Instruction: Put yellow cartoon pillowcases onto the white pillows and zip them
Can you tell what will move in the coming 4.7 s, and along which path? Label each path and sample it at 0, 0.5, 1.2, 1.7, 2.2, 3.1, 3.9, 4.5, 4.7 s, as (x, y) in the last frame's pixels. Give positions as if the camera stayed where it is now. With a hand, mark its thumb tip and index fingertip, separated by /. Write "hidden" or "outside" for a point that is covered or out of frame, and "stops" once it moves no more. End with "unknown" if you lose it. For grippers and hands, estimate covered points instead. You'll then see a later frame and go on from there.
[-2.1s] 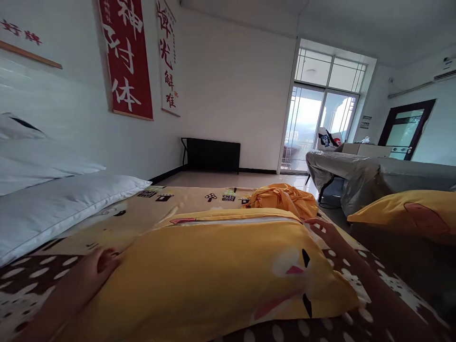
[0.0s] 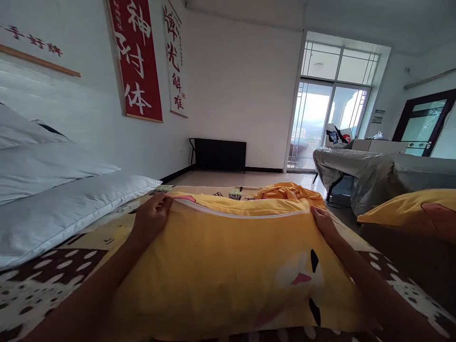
yellow cartoon pillowcase: (239, 256) (235, 161) (235, 213) (227, 209) (230, 211) (227, 212) stops
white pillow: (239, 256) (236, 177) (235, 216) (227, 215) (230, 217) (227, 222) stops
left hand: (171, 199)/(172, 202) (135, 171)/(140, 164) (183, 207)/(181, 217) (175, 211)/(182, 218) (190, 214)/(191, 213) (186, 212)/(191, 217) (196, 214)/(188, 223) (190, 224)/(191, 228) (189, 221)/(189, 227)
right hand: (310, 206)/(311, 216) (345, 184)/(341, 193) (297, 211)/(297, 220) (263, 214)/(255, 208) (268, 217)/(263, 217) (265, 225)/(260, 222) (266, 222)/(259, 225) (263, 222)/(260, 219) (271, 221)/(264, 216)

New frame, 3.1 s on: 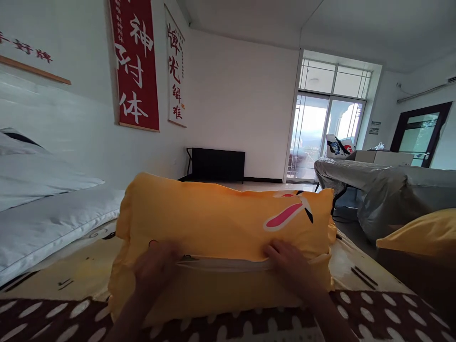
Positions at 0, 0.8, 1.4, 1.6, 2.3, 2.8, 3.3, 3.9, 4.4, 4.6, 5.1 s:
yellow cartoon pillowcase: (224, 247) (224, 246) (222, 249) (225, 247) (225, 240) (219, 241) (214, 241) (213, 240) (214, 238) (217, 241) (227, 235)
white pillow: (224, 261) (224, 260) (221, 265) (224, 261) (225, 249) (222, 256) (215, 251) (213, 252) (215, 252) (217, 255) (233, 251)
left hand: (170, 250)/(176, 257) (183, 251)/(171, 264) (175, 265)/(176, 271) (174, 260)/(174, 268) (178, 250)/(189, 247) (222, 260)/(228, 248) (216, 266)/(229, 261) (216, 266)/(230, 265) (215, 265)/(229, 263) (216, 264)/(228, 264) (221, 259)/(229, 252)
right hand: (275, 263)/(267, 259) (276, 259)/(267, 263) (272, 260)/(268, 255) (281, 257)/(273, 250) (280, 248)/(275, 248) (267, 258)/(272, 264) (272, 254)/(272, 253) (289, 246)/(285, 248) (313, 239)/(307, 239) (319, 242)/(311, 240) (325, 240)/(327, 248)

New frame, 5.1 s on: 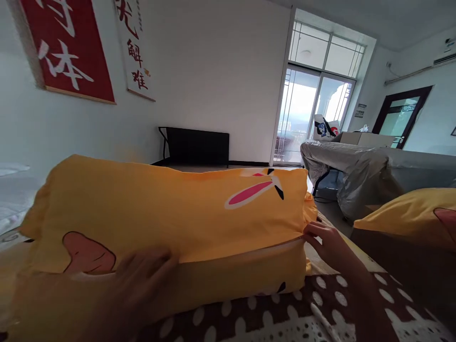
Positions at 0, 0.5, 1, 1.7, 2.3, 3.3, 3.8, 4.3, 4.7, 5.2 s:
yellow cartoon pillowcase: (175, 239) (180, 232) (185, 230) (189, 228) (190, 228) (188, 232) stops
white pillow: (182, 260) (184, 249) (188, 244) (193, 248) stops
left hand: (161, 275)/(176, 263) (304, 269)/(304, 251) (286, 262)/(295, 249) (297, 256)/(299, 250) (298, 258)/(301, 248) (292, 258)/(300, 252) (290, 257)/(298, 258) (291, 257)/(298, 261) (288, 256)/(297, 257) (283, 256)/(288, 267)
right hand: (303, 234)/(306, 242) (303, 235)/(309, 244) (295, 235)/(301, 244) (296, 245)/(305, 253) (296, 247)/(304, 255) (297, 252)/(298, 251) (301, 253)/(292, 252) (302, 252)/(298, 248) (301, 253)/(297, 256) (296, 250)/(288, 247)

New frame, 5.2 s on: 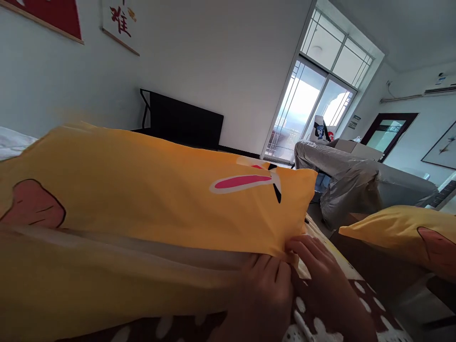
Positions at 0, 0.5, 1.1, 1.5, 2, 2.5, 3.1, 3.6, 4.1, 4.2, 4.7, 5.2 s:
yellow cartoon pillowcase: (157, 228) (154, 228) (149, 232) (150, 232) (148, 230) (150, 230) (147, 231) (149, 232) (150, 229) (148, 229) (125, 236) (132, 232)
white pillow: (160, 252) (156, 250) (153, 251) (154, 251) (153, 244) (152, 249) (150, 248) (151, 248) (151, 243) (150, 244) (128, 256) (133, 250)
left hand: (284, 271)/(287, 284) (293, 279)/(295, 266) (290, 271)/(292, 269) (288, 269)/(289, 273) (278, 262)/(278, 271) (270, 263)/(275, 272) (248, 264)/(252, 276) (251, 261)/(253, 273) (226, 251)/(229, 266) (226, 253)/(229, 269) (222, 268)/(229, 276) (221, 264)/(227, 275)
right hand: (295, 261)/(286, 257) (295, 247)/(290, 255) (302, 260)/(296, 259) (292, 260)/(283, 258) (290, 259)/(291, 271) (284, 262)/(276, 261) (281, 265)/(277, 268) (267, 262)/(259, 264) (266, 257)/(258, 259) (265, 258)/(257, 260) (236, 270)/(229, 275) (238, 258)/(227, 267)

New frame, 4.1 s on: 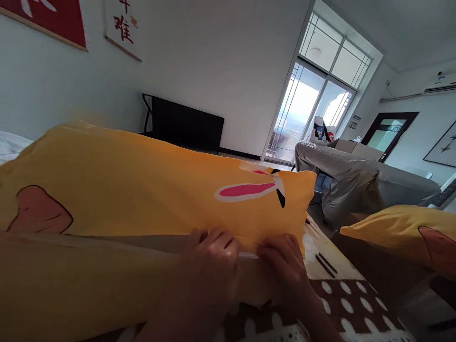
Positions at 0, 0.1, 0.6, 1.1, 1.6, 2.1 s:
yellow cartoon pillowcase: (157, 230) (155, 230) (133, 237) (139, 233) (149, 246) (153, 257)
white pillow: (158, 243) (156, 245) (136, 256) (141, 250) (137, 261) (143, 265)
left hand: (229, 250)/(232, 265) (229, 253)/(232, 268) (225, 267)/(232, 275) (224, 263)/(231, 274) (152, 285)/(165, 289) (140, 293)/(154, 295)
right hand: (268, 257)/(259, 258) (266, 258)/(259, 259) (239, 269)/(232, 274) (240, 258)/(230, 266) (243, 267)/(229, 270) (162, 286)/(151, 279)

